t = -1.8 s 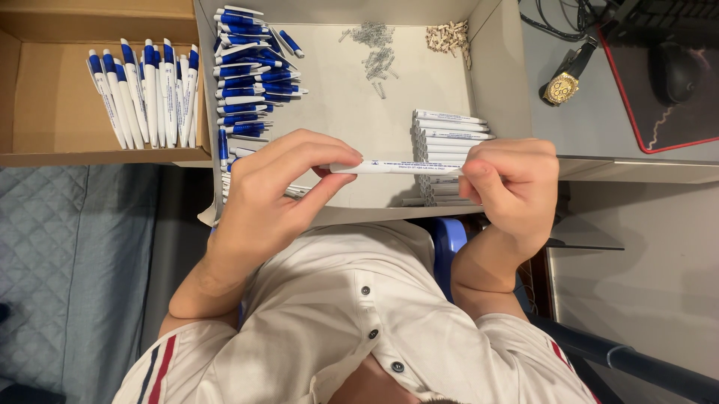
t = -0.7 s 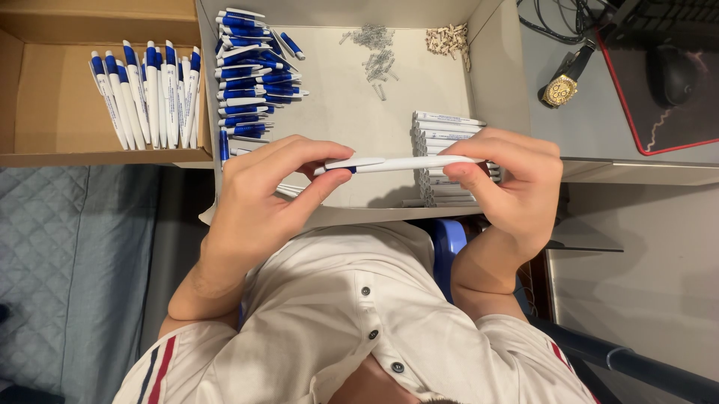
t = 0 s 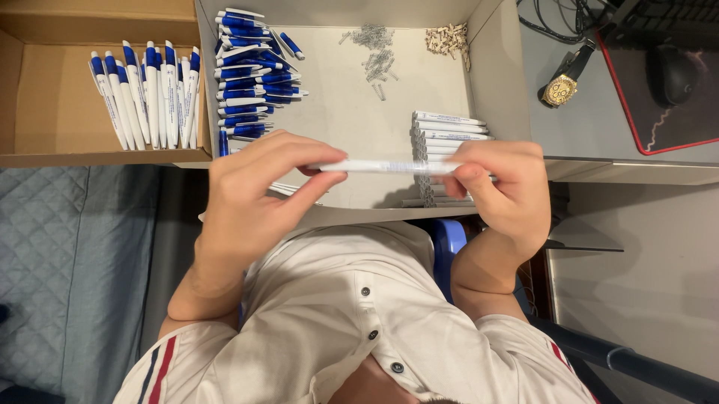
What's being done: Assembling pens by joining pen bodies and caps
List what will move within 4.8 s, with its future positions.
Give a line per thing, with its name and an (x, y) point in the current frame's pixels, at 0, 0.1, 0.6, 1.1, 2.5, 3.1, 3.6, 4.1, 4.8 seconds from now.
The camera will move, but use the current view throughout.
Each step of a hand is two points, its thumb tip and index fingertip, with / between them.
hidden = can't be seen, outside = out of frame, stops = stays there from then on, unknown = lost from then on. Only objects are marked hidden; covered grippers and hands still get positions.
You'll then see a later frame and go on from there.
assembled white pen with blue top: (390, 167) (387, 160) (384, 166) (290, 140) (143, 63) (141, 74) (140, 86) stops
left hand: (345, 171)/(341, 158) (338, 166)/(334, 154) (337, 170)/(334, 154) (244, 131)/(215, 107) (178, 62)/(153, 44) (132, 50)/(145, 15) (258, 98)/(290, 87) (289, 174)/(288, 165) (276, 191)/(277, 188)
right hand: (466, 164)/(450, 191) (442, 162)/(440, 153) (437, 168)/(437, 180) (435, 175)/(429, 164) (437, 164)/(429, 166) (486, 161)/(458, 152) (489, 138)/(449, 132) (455, 120)/(438, 127) (442, 111)/(436, 118)

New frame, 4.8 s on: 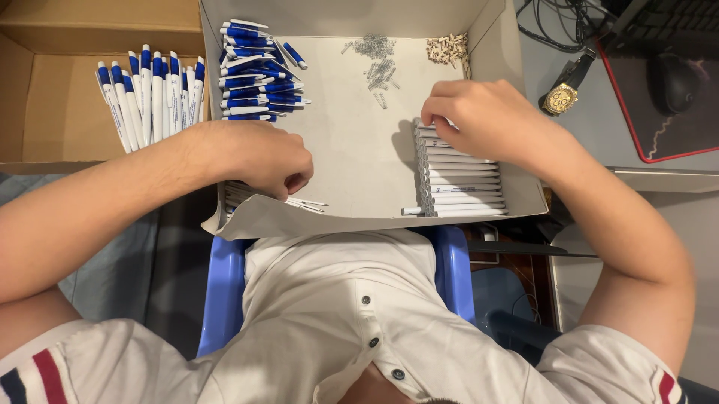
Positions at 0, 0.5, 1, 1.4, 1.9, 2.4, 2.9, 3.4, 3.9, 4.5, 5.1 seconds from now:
thin white ink refill: hidden hidden (286, 183) (303, 174) (303, 172) (301, 178) (301, 178) (301, 179) (301, 178) (301, 178) (302, 161)
left hand: (278, 196)/(279, 194) (277, 182)/(280, 194) (284, 178)/(291, 185) (315, 177)/(311, 176) (315, 174)/(307, 174) (314, 179)/(304, 177) (314, 177)/(306, 176) (313, 178)/(305, 175) (314, 178)/(302, 177) (313, 177)/(303, 176) (316, 165)/(302, 161)
right hand: (443, 119)/(437, 126) (441, 113)/(438, 123) (443, 105)/(440, 115) (437, 93)/(431, 104) (404, 87)/(405, 83) (395, 90)/(401, 84) (385, 90)/(381, 80) (383, 90)/(384, 85) (380, 91)/(389, 90) (389, 88)/(384, 85) (403, 67)/(389, 64)

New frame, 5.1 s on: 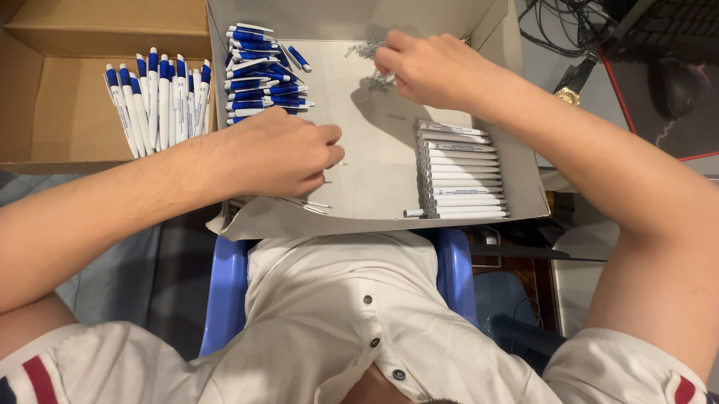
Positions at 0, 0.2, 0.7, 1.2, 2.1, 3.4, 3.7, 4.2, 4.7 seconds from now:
thin white ink refill: (306, 163) (311, 152) (326, 142) (352, 176) (350, 177) (336, 170) (334, 166) (330, 165) (328, 164)
white pen barrel: hidden hidden (436, 102) (449, 108) stops
small metal spring: hidden hidden hidden (401, 168) (386, 177) (374, 168) (372, 167) (366, 166) (364, 165)
left hand: (319, 167)/(305, 162) (324, 156)/(314, 151) (334, 146)/(323, 147) (372, 170)/(370, 166) (369, 171)/(371, 167) (357, 163)/(341, 169) (359, 160)/(342, 163) (352, 160)/(338, 162) (351, 158)/(333, 159)
right hand: (405, 71)/(392, 68) (412, 66)/(392, 59) (427, 96)/(411, 92) (409, 161)/(405, 163) (396, 176)/(394, 179) (448, 78)/(453, 89) (448, 97)/(443, 101) (441, 108)/(437, 111) (451, 107)/(444, 109)

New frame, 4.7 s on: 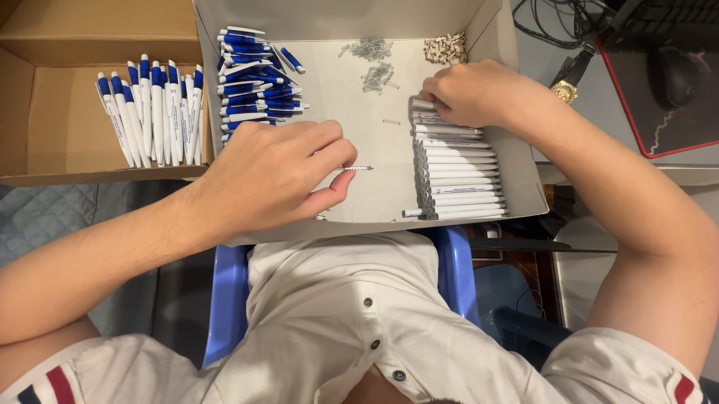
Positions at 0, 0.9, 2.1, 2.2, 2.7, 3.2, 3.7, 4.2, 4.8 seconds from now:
white pen barrel: (443, 108) (433, 176) (413, 193) (410, 191) (405, 192) (371, 185) (359, 182) (353, 178) (358, 184)
left hand: (346, 162)/(327, 163) (355, 165)/(337, 168) (362, 170)/(343, 192) (369, 179)/(344, 190) (364, 189)/(340, 182) (373, 185)/(334, 184) (372, 184)/(332, 185) (362, 179)/(334, 177) (352, 160)/(336, 173)
right hand: (447, 104)/(440, 105) (395, 176)/(387, 160) (385, 203)/(407, 192) (382, 204)/(408, 189) (403, 102)/(417, 108) (425, 78)/(427, 69) (436, 83)/(428, 72) (440, 84)/(429, 66) (445, 78)/(440, 82)

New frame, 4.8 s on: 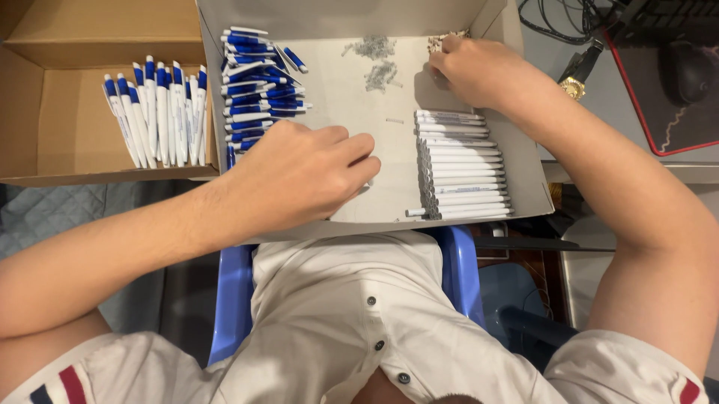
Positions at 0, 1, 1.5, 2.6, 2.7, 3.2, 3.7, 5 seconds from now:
white pen barrel: (361, 185) (367, 175) (368, 172) (365, 167) (364, 167) (372, 172) (371, 176) (372, 180)
small cream click plunger: hidden (421, 88) (377, 172) hidden hidden hidden hidden hidden
left hand: (356, 160)/(340, 173) (380, 177)/(355, 174) (369, 174)/(352, 174) (367, 177)/(362, 176) (368, 177)/(359, 175) (324, 102)/(328, 76) (282, 58)/(284, 62) (273, 48)/(281, 58)
right hand: (450, 76)/(446, 80) (425, 90)/(425, 92) (380, 180)/(380, 170) (375, 168)/(380, 172) (376, 169)/(379, 172) (381, 171)/(368, 153) (381, 170)/(366, 161) (380, 176)/(362, 165)

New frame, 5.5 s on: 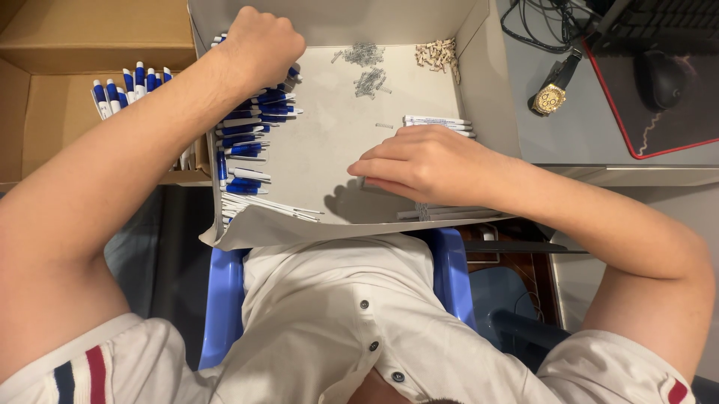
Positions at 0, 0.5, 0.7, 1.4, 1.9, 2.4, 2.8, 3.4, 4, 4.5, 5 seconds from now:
white pen barrel: (364, 182) (362, 183) (363, 182) (437, 156) (436, 176) (434, 194) (433, 208) (425, 201) (417, 195) (411, 193) (406, 194)
blue pen cap with white clip: (291, 72) (296, 73) (298, 70) (319, 123) (318, 195) (339, 188) (350, 191) (343, 168) (351, 199) (360, 193) (360, 194)
left hand: (264, 53)/(272, 64) (278, 68)/(275, 69) (274, 54)/(276, 64) (315, 129)/(311, 116) (310, 197)/(320, 187) (333, 189)/(337, 182) (342, 194)/(346, 181) (337, 173)/(338, 164) (362, 204)/(361, 188) (370, 198)/(371, 189) (363, 195)/(368, 187)
right hand: (367, 183)/(354, 169) (371, 177)/(350, 169) (368, 177)/(355, 170) (442, 142)/(415, 137) (462, 163)/(439, 167) (413, 173)/(395, 172) (397, 183)/(379, 180) (401, 178)/(387, 181) (389, 187)/(391, 190) (385, 193)/(388, 191) (376, 203)/(384, 183)

